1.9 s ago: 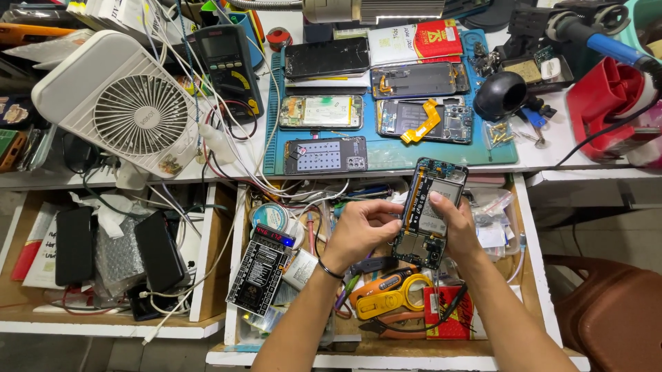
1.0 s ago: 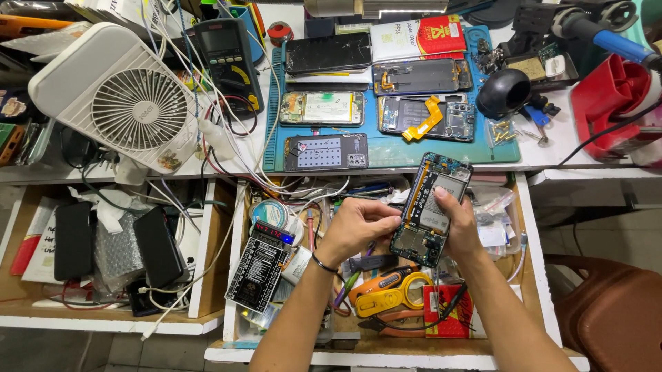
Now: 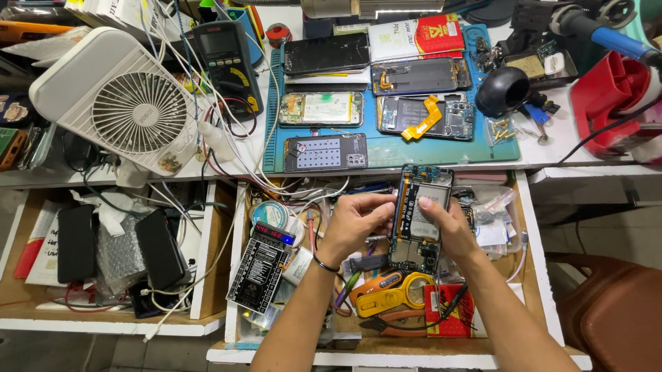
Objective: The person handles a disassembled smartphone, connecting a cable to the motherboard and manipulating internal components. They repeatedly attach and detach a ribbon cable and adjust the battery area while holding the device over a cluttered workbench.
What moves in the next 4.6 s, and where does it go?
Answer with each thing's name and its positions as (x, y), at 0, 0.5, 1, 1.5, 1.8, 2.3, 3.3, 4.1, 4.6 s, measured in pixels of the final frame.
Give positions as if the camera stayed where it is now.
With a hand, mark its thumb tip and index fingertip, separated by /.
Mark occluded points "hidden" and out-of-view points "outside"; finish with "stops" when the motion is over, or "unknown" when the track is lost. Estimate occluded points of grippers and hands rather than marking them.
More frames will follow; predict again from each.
disassembled smartphone with exposed battery and motherboard: (421, 217) (416, 226) (411, 234) (411, 236) (410, 237) (410, 257) (414, 181) (439, 185) (447, 184)
left hand: (393, 208)/(397, 197) (388, 204)/(390, 196) (380, 201)/(382, 190) (381, 197)/(381, 192) (380, 197)/(381, 193) (392, 202)/(397, 196) (363, 184)/(363, 183) (378, 197)/(385, 191) (374, 188)/(388, 187)
right hand: (423, 201)/(411, 201) (412, 211)/(400, 214) (413, 220)/(403, 227) (407, 223)/(399, 231) (406, 223)/(400, 231) (397, 242)/(394, 248) (414, 209)/(397, 189) (432, 190)/(423, 181) (444, 185)/(431, 178)

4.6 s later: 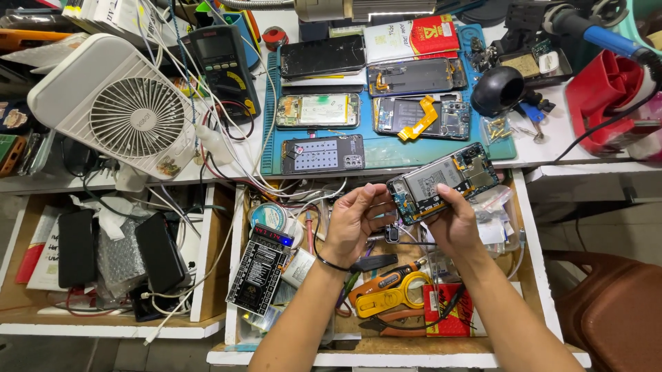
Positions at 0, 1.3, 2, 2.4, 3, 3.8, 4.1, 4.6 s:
left hand: (371, 189)/(384, 188) (402, 204)/(385, 194) (400, 201)/(387, 198) (398, 204)/(394, 209) (392, 205)/(399, 204) (397, 209)/(400, 207) (406, 212)/(406, 208) (421, 222)/(418, 219)
right hand: (440, 185)/(427, 178) (429, 186)/(415, 176) (484, 175)/(424, 165) (488, 173)/(422, 164) (496, 173)/(424, 163) (499, 173)/(427, 161) (495, 174)/(426, 161) (478, 179)/(421, 162)

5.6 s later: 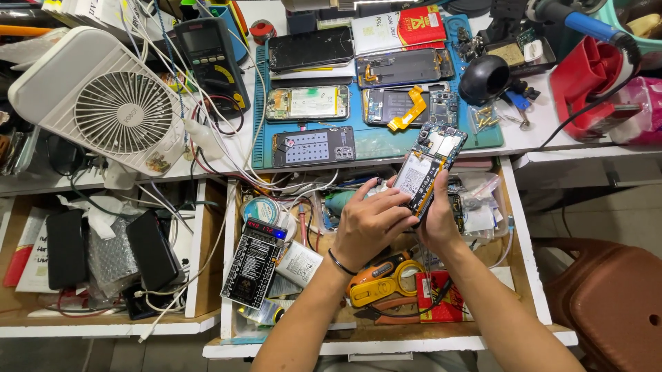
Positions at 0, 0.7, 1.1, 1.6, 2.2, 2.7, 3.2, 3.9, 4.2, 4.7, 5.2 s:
disassembled smartphone with exposed battery and motherboard: (425, 174) (428, 172) (426, 172) (413, 179) (418, 177) (421, 177) (422, 176) (403, 184) (400, 182) (379, 168) (382, 167)
left hand: (417, 217)/(410, 215) (417, 212)/(419, 186) (418, 215)/(418, 187) (419, 218)/(424, 193) (422, 214)/(430, 200) (422, 212)/(431, 201) (423, 211)/(430, 199) (381, 184)/(390, 180) (380, 187)/(383, 180) (357, 175)/(358, 168) (394, 204)/(390, 174)
right hand: (450, 171)/(400, 165) (429, 172)/(399, 172) (422, 175)/(397, 176) (408, 174)/(384, 187) (414, 171)/(393, 189) (418, 159)/(399, 177) (422, 166)/(398, 169) (408, 180)/(388, 197) (411, 175)/(388, 194) (395, 211)/(378, 187) (398, 213)/(384, 189)

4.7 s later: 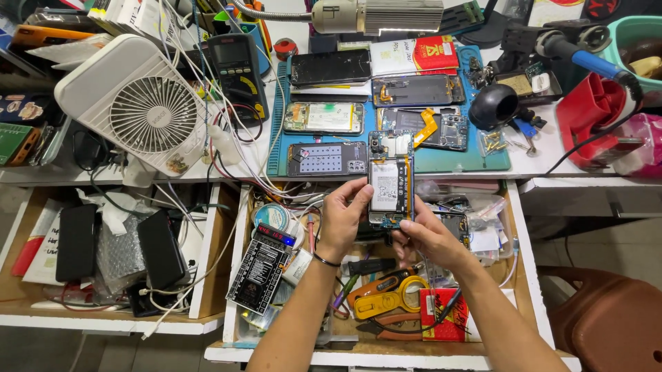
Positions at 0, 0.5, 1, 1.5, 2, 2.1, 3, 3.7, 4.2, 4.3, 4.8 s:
left hand: (369, 187)/(371, 180) (405, 216)/(404, 186) (404, 223)/(400, 183) (402, 220)/(405, 196) (373, 191)/(360, 175) (378, 195)/(363, 189) (397, 209)/(390, 199) (399, 217)/(396, 213) (394, 218)/(392, 213) (396, 218)/(394, 213) (399, 219)/(397, 216)

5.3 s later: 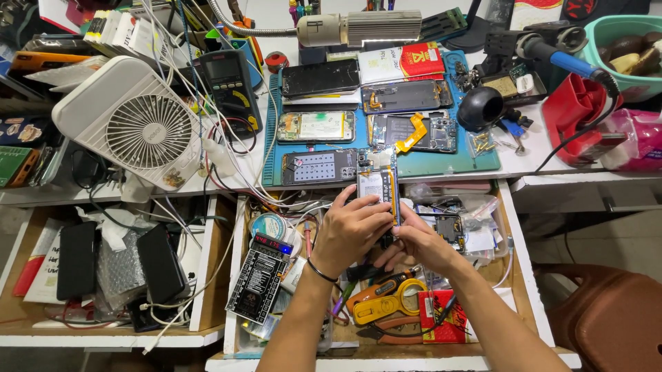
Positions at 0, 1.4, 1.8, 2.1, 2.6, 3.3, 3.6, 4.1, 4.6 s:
disassembled smartphone with exposed battery and motherboard: (379, 193) (384, 189) (380, 190) (381, 190) (381, 185) (412, 167) (403, 172) (392, 178) (398, 177)
left hand: (394, 223)/(393, 219) (386, 216)/(392, 205) (385, 217)/(388, 207) (388, 217)/(394, 209) (383, 208)/(379, 185) (389, 213)/(383, 202) (388, 212)/(387, 204) (392, 217)/(389, 196) (390, 213)/(396, 198)
right hand: (398, 232)/(382, 206) (401, 232)/(387, 205) (395, 232)/(380, 203) (396, 233)/(383, 206) (395, 234)/(384, 204) (401, 219)/(400, 192) (401, 221)/(395, 193) (394, 227)/(384, 199) (392, 225)/(386, 195)

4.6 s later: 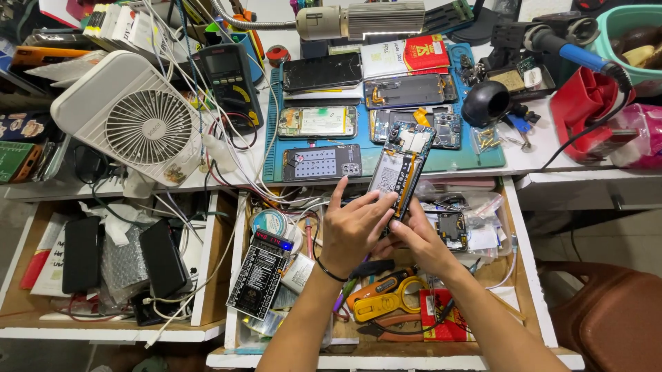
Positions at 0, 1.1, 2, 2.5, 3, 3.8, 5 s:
disassembled smartphone with exposed battery and motherboard: (399, 174) (424, 160) (417, 206) (437, 202) (435, 206) (426, 209) (429, 207)
left hand: (391, 210)/(396, 195) (366, 193)/(377, 180) (360, 189)/(369, 182) (388, 206)/(384, 200) (384, 205)/(385, 196) (379, 209)/(379, 203) (378, 208)/(381, 199)
right hand: (392, 222)/(387, 191) (402, 214)/(402, 189) (413, 216)/(385, 217) (420, 206)/(391, 208) (406, 215)/(392, 213) (373, 191)/(381, 216) (408, 210)/(383, 213)

